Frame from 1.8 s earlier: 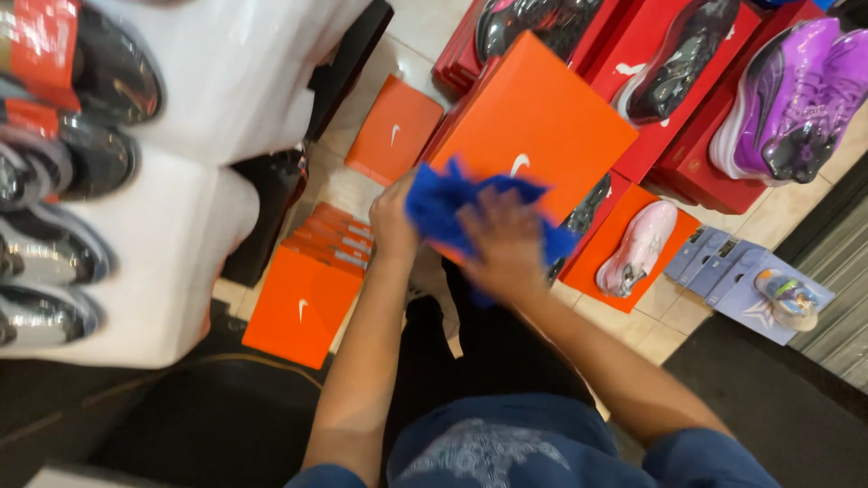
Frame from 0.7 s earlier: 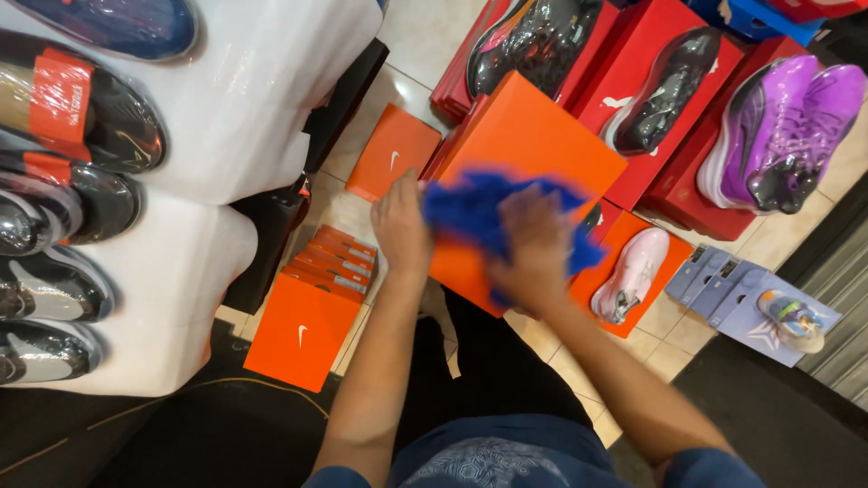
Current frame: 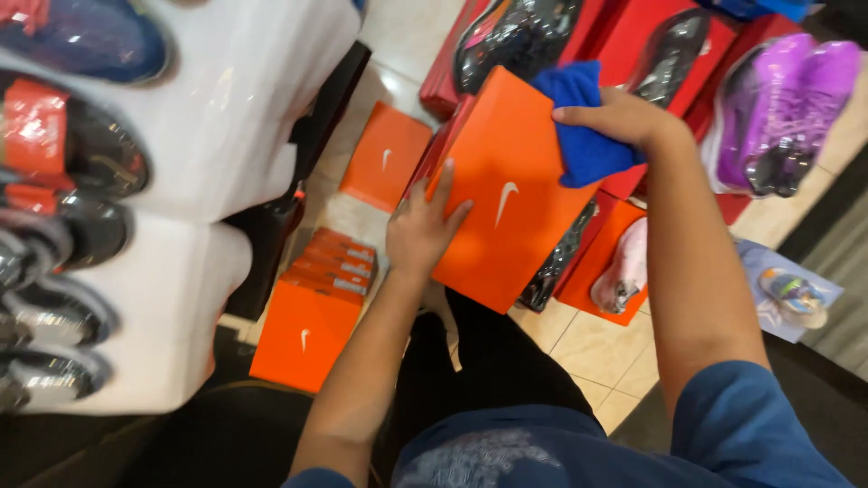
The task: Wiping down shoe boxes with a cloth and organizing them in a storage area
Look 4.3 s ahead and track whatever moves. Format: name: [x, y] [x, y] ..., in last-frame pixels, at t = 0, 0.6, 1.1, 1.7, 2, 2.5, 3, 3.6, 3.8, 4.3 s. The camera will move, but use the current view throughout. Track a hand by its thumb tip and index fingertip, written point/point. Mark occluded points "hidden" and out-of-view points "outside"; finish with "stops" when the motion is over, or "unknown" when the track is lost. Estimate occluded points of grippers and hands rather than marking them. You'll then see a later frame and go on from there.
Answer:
blue cloth: [586, 125] [592, 141] [544, 185] [568, 234] [582, 212] [540, 304] [350, 301] [394, 271] [456, 295] [427, 229]
orange Nike shoe box: [507, 190] [507, 201] [507, 203] [516, 212] [510, 209] [514, 217] [492, 218] [481, 211] [481, 207] [490, 211]
left hand: [472, 205]/[449, 162] [465, 215]/[441, 177] [449, 210]/[443, 173] [455, 215]/[449, 180] [454, 210]/[445, 176] [490, 349]/[508, 273] [392, 314]/[357, 307] [405, 289]/[402, 270] [458, 301]/[454, 282] [424, 212]/[422, 208]
right hand: [553, 112]/[566, 108] [565, 132]/[595, 140] [520, 214]/[571, 175] [524, 230]/[547, 222] [541, 215]/[552, 210] [536, 324]/[525, 296] [504, 181]/[529, 130] [483, 173]/[510, 115] stops

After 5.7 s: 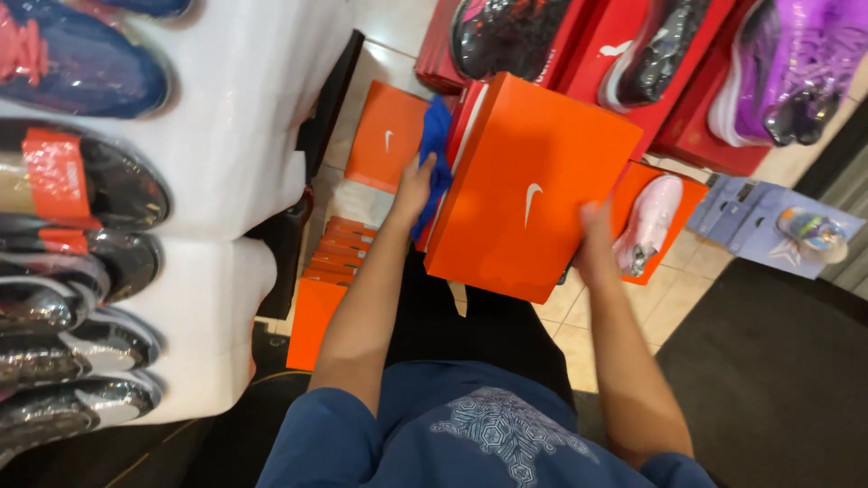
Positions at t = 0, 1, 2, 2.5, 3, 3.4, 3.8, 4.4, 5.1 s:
blue cloth: [434, 156] [592, 237] [605, 186] [669, 201] [663, 241] [644, 279] [658, 256] [627, 253] [669, 214]
orange Nike shoe box: [529, 190] [596, 244] [601, 232] [599, 227] [600, 232] [604, 233] [595, 236] stops
left hand: [436, 151]/[433, 142] [591, 255]/[589, 218] [624, 214]/[632, 169] [678, 245]/[706, 196] [671, 291]/[699, 250] [642, 334]/[666, 302] [656, 314]/[694, 279] [631, 299]/[660, 261] [698, 244]/[724, 202]
right hand: [579, 205]/[601, 183] [616, 319]/[661, 247] [663, 310]/[692, 243] [669, 315]/[694, 245] [664, 316]/[692, 247] [663, 314]/[695, 249] [661, 313]/[688, 250] [664, 319]/[690, 252] [655, 316]/[684, 253]

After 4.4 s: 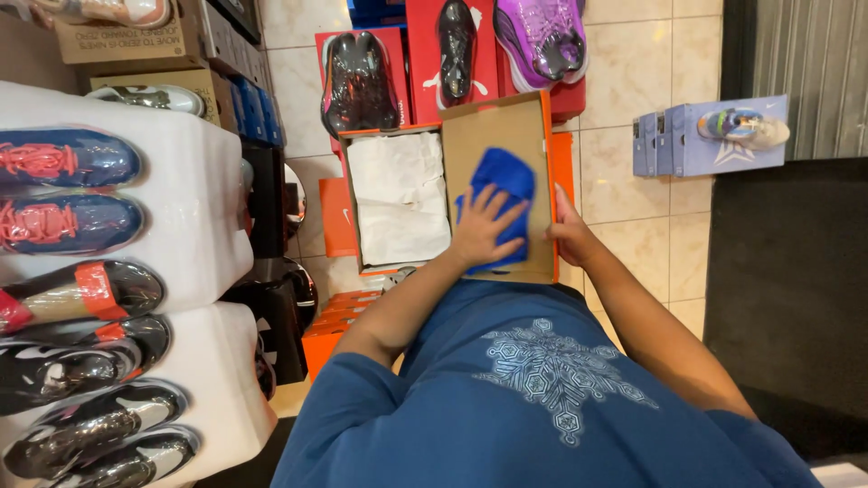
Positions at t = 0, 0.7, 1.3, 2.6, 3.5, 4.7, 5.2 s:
blue cloth: [498, 201] [505, 158] [507, 160] [370, 298] [435, 338] [361, 438] [372, 432]
orange Nike shoe box: [448, 192] [452, 197] [468, 191] [455, 181] [395, 238] [348, 372] [357, 363]
left hand: [522, 235]/[523, 195] [540, 170]/[535, 132] [529, 181]/[533, 152] [359, 269]/[361, 280] [396, 312]/[387, 305] [324, 426]/[338, 417] [336, 418]/[352, 420]
right hand: [543, 238]/[540, 179] [541, 240]/[540, 181] [546, 236]/[555, 183] [435, 231]/[419, 192] [380, 202]/[376, 190] [331, 355]/[317, 327] [345, 345]/[331, 318]

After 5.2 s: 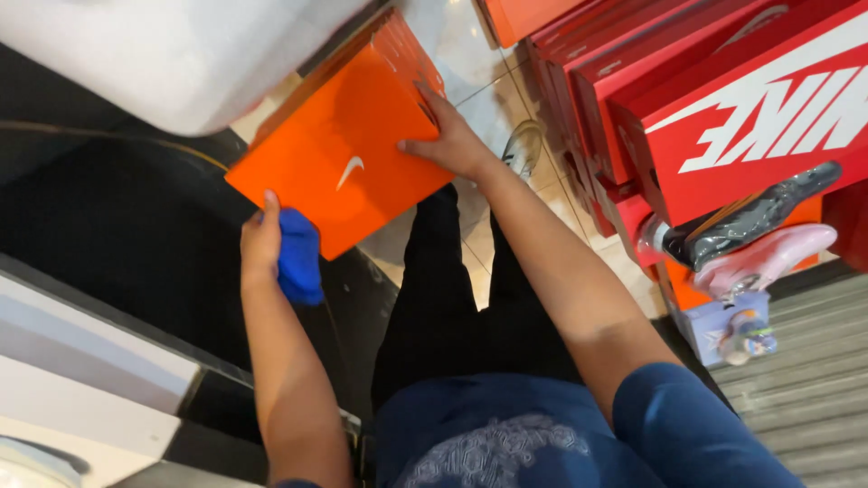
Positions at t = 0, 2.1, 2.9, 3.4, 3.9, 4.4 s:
blue cloth: [298, 255] hidden hidden outside outside outside
orange Nike shoe box: [350, 156] [306, 177] stops
orange Nike shoe box: [536, 14] outside [501, 8] outside [504, 4] outside
left hand: [272, 198]/[277, 209] [470, 16]/[462, 13] [460, 17]/[456, 13] [465, 6]/[461, 1] [457, 27]/[443, 16] [473, 44]/[441, 35]

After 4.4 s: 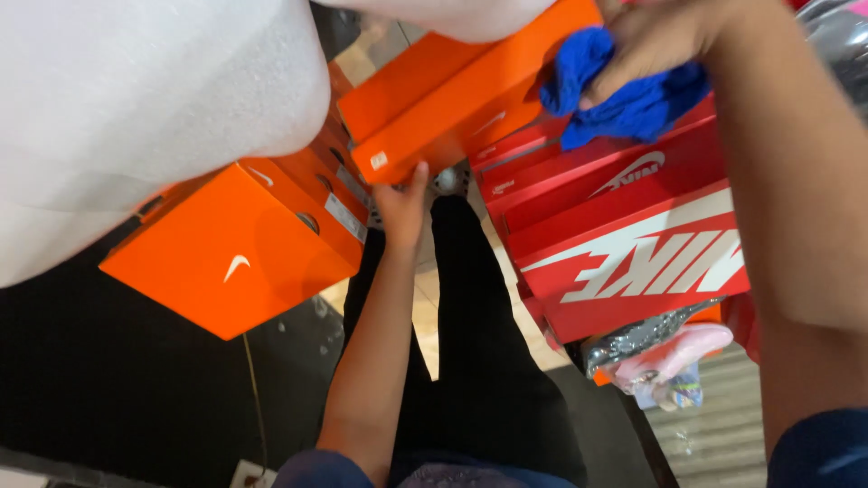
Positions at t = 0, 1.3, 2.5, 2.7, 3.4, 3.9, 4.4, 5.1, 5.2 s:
blue cloth: [617, 92] hidden [741, 408] [745, 362] [666, 398] [651, 398] [637, 375] outside [771, 359]
orange Nike shoe box: [468, 95] [549, 229] [711, 414] [714, 403] [735, 389] [706, 366] [677, 378] [661, 379] [657, 357]
left hand: [420, 163]/[389, 146] [460, 356]/[426, 320] [628, 364]/[614, 315] [627, 358]/[616, 310] [637, 351]/[615, 298] [622, 324]/[601, 279] [596, 335]/[592, 288] [610, 346]/[585, 278] [590, 321]/[570, 265]

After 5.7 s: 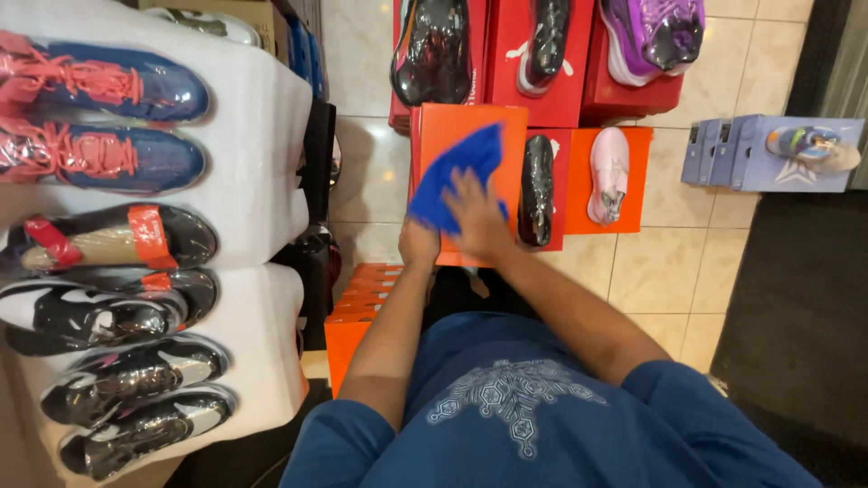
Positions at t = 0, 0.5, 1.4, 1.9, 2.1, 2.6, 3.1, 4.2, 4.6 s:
blue cloth: [457, 180] [520, 124] [527, 267] [466, 222] [391, 201] [422, 159] [423, 133] [508, 266] [464, 270]
left hand: [432, 205]/[414, 195] [430, 203]/[409, 196] [434, 203]/[413, 197] [465, 245]/[450, 215] [407, 209]/[388, 194] [422, 160]/[415, 149] [419, 140]/[414, 132] [473, 276]/[476, 266] [456, 272]/[447, 257]
right hand: [449, 224]/[447, 179] [500, 119]/[512, 113] [502, 255]/[517, 240] [470, 237]/[455, 233] [473, 234]/[506, 166] [475, 239]/[508, 166] [475, 238]/[509, 169] [465, 231]/[501, 162] [469, 232]/[503, 170]

